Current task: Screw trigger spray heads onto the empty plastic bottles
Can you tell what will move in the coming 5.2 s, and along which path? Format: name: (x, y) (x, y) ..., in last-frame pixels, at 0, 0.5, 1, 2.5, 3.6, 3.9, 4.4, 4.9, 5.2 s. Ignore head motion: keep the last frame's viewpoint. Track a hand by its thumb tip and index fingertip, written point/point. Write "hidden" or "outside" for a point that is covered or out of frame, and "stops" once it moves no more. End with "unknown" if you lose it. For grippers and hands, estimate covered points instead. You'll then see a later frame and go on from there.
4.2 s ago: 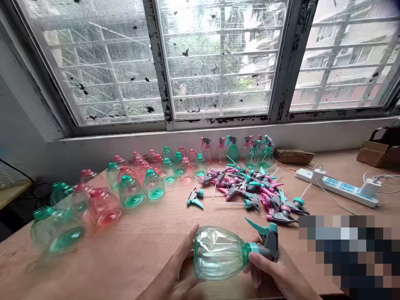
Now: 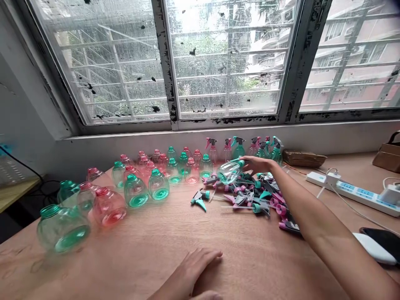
green translucent bottle: (229, 172) (247, 155) (241, 158) (246, 158) stops
teal and grey spray head: (248, 163) (256, 140) (246, 143) stops
pink translucent bottle: (192, 172) (192, 172) (192, 172) (193, 172) (194, 246) (205, 248) (217, 260) (217, 253) (220, 248)
pink and grey spray head: hidden hidden hidden (239, 177) (253, 214) (262, 239) (269, 264) (272, 260) (275, 259)
left hand: outside/(226, 255) outside/(228, 258) outside/(228, 263) (195, 167)/(194, 161) (195, 256)/(201, 229) (212, 267)/(204, 227) (222, 288)/(218, 244) (218, 274)/(202, 226) (215, 272)/(196, 223)
right hand: (240, 163)/(237, 163) (250, 147)/(250, 145) (246, 149)/(247, 146) (235, 183)/(233, 180) unknown

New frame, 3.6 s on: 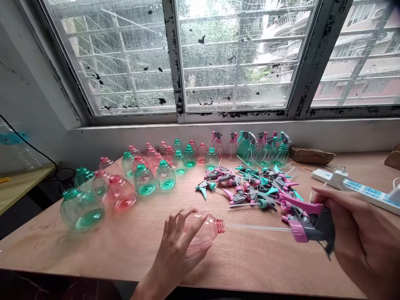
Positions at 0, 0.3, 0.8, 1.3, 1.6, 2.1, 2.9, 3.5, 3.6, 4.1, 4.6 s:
pink translucent bottle: (200, 230) (210, 232) (222, 243) (222, 238) (225, 234) (226, 234) (226, 238) stops
pink and grey spray head: (257, 204) (265, 227) (270, 250) (273, 246) (276, 245) (278, 243) (277, 247) stops
left hand: (200, 239)/(207, 216) (216, 249)/(210, 214) (226, 266)/(223, 229) (222, 255)/(208, 213) (219, 253)/(202, 211) (219, 256)/(203, 211) (219, 263)/(202, 212) (220, 265)/(204, 213) (221, 266)/(206, 214) (219, 263)/(205, 215) (220, 268)/(206, 213)

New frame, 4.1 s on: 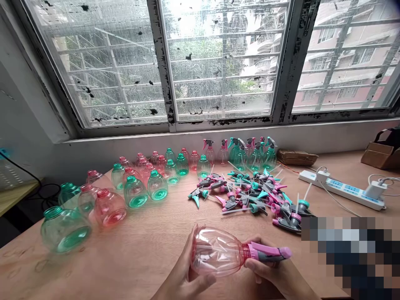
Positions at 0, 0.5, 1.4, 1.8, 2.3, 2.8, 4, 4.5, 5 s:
left hand: (210, 275)/(197, 225) (212, 280)/(198, 223) (216, 282)/(194, 221) (214, 277)/(193, 223) (213, 278)/(194, 222) (206, 272)/(199, 225) (213, 284)/(194, 223) (214, 280)/(195, 222) (210, 282)/(194, 224)
right hand: (245, 260)/(245, 254) (245, 258)/(244, 251) (245, 259)/(244, 254) (247, 254)/(247, 260) (247, 252)/(248, 260) (245, 259)/(244, 246) (246, 257)/(246, 255) (246, 256)/(250, 264) (247, 257)/(247, 260)

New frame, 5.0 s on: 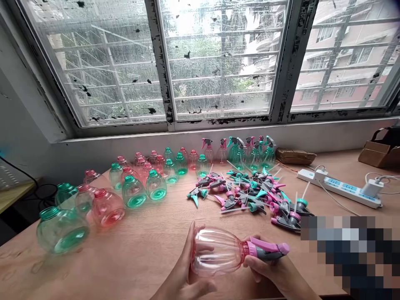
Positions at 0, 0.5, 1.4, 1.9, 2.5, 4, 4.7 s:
left hand: (209, 282)/(192, 223) (211, 280)/(193, 223) (211, 278)/(195, 222) (209, 278)/(197, 224) (204, 267)/(200, 223) (210, 275)/(196, 223) (211, 274)/(195, 222)
right hand: (245, 256)/(246, 259) (245, 256)/(248, 267) (245, 253)/(247, 262) (244, 257)/(248, 262) (247, 257)/(244, 247) (245, 255)/(253, 265) (245, 256)/(248, 257)

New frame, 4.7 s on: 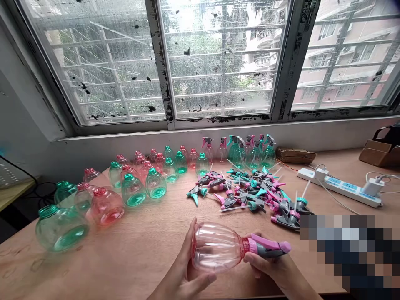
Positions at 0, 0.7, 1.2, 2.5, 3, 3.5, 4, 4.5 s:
right hand: (245, 254)/(247, 255) (245, 254)/(251, 263) (244, 253)/(254, 266) (244, 255)/(249, 260) (244, 254)/(252, 264) (244, 255)/(246, 256) (245, 254)/(249, 262) (244, 254)/(246, 257)

